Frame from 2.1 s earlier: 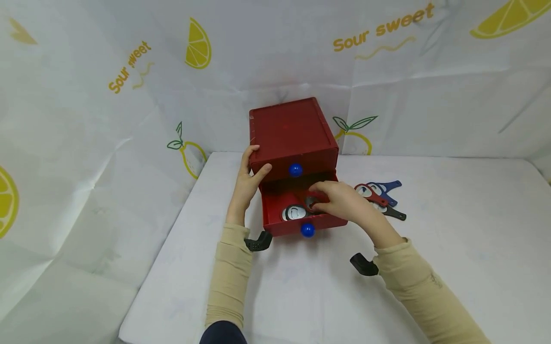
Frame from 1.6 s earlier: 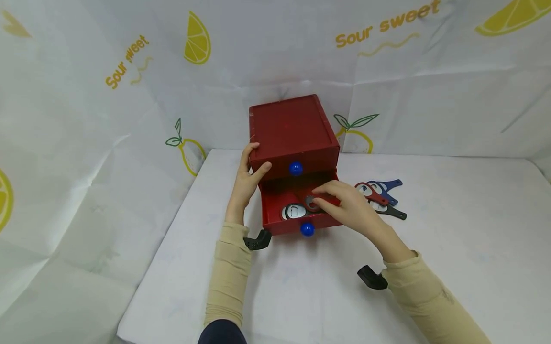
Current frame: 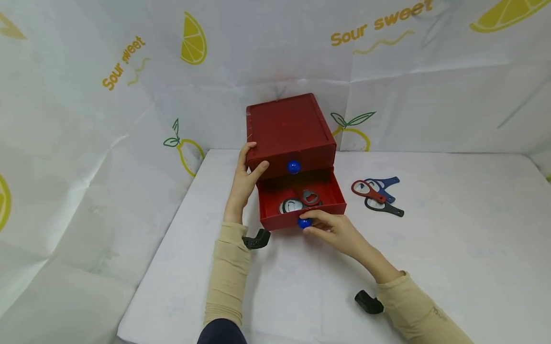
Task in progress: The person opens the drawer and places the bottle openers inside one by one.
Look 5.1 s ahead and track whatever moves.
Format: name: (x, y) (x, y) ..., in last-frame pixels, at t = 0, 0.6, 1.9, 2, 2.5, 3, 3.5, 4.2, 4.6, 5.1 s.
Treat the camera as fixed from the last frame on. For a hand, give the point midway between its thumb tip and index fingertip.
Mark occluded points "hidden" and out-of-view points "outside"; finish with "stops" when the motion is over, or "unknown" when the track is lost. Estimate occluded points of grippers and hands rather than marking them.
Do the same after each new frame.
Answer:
red middle drawer with blue knob: (301, 205) (296, 189) (295, 182) stops
red bottom drawer with blue knob: hidden hidden (296, 199) (296, 199) (297, 199) (298, 204) (299, 208) (302, 219) stops
right hand: (309, 227) (301, 197) (303, 204) (301, 204) (300, 200) (303, 213) (305, 225) (310, 248) (312, 254) (321, 253)

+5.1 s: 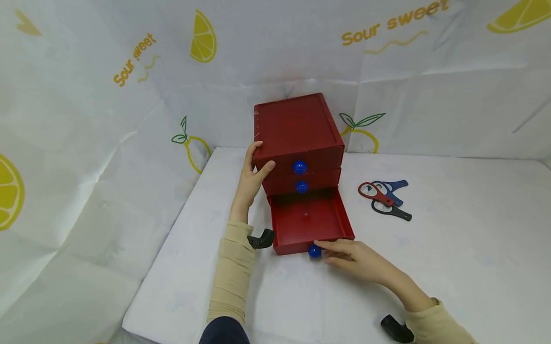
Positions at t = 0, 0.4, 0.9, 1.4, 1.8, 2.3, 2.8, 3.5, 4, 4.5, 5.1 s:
black bottle opener: (392, 210) (392, 210) (392, 210) (391, 209) (392, 211) (392, 212) (392, 212) (390, 213) (386, 211) (373, 207) (336, 215)
right hand: (327, 255) (352, 240) (389, 214) (404, 215) (405, 217) (405, 217) (405, 217) (405, 219) (404, 216) (391, 214) (352, 220)

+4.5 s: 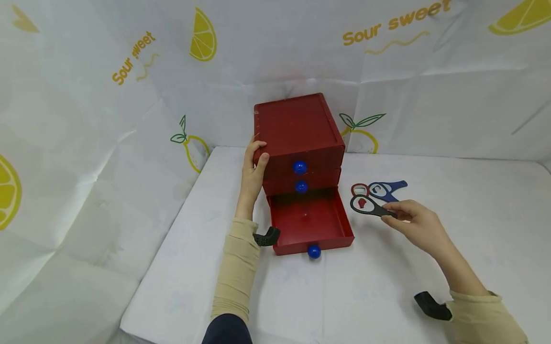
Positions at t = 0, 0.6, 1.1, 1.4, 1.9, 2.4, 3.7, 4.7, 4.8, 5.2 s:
black bottle opener: (373, 208) (336, 215) (315, 224) (309, 227) (307, 228) (312, 229) (309, 234) stops
right hand: (391, 215) (352, 221) (330, 228) (323, 231) (321, 232) (324, 229) (331, 218) (396, 200) stops

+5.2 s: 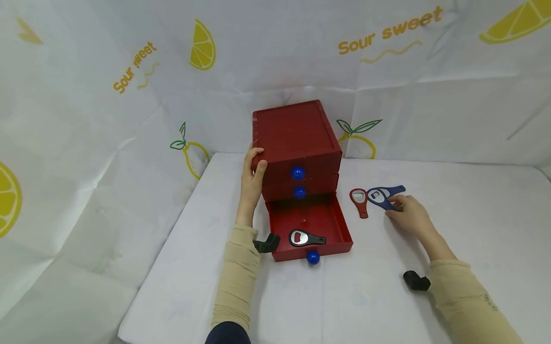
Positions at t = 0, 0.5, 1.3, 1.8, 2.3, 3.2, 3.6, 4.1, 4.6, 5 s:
blue bottle opener: (384, 202) (385, 204) (384, 200) (366, 204) (339, 225) (331, 237) (328, 237) (324, 241) stops
right hand: (396, 207) (400, 209) (401, 208) (385, 213) (358, 231) (347, 236) (345, 232) (340, 231) (343, 224) (369, 201)

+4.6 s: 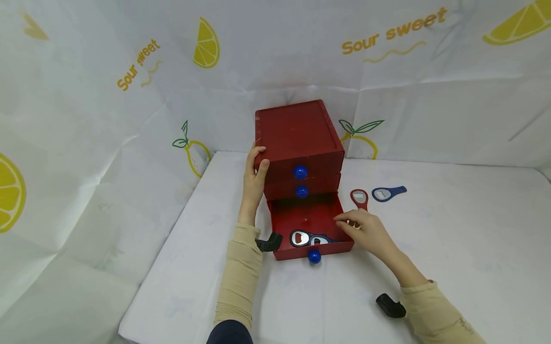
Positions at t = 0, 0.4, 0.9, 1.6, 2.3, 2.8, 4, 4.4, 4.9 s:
red bottle opener: (361, 202) (361, 202) (361, 202) (360, 203) (361, 208) (366, 219) (373, 224) stops
right hand: (345, 223) (371, 201) (373, 197) (369, 202) (369, 207) (371, 221) (383, 231) (388, 232) (388, 229)

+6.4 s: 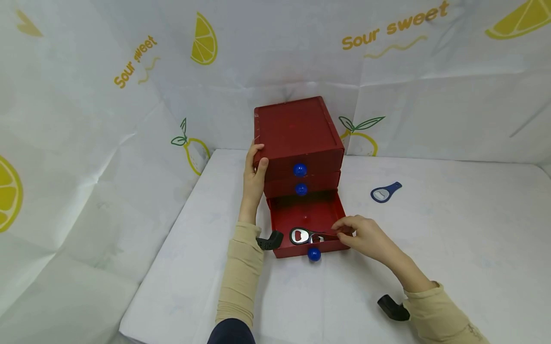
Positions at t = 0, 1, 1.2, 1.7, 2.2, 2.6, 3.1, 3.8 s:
blue bottle opener: (387, 192) (387, 192) (387, 192) (387, 192) (388, 193) (384, 193) (385, 201) (382, 204)
right hand: (343, 234) (354, 223) (365, 214) (388, 190) (396, 191) (399, 195) (400, 204) (396, 208)

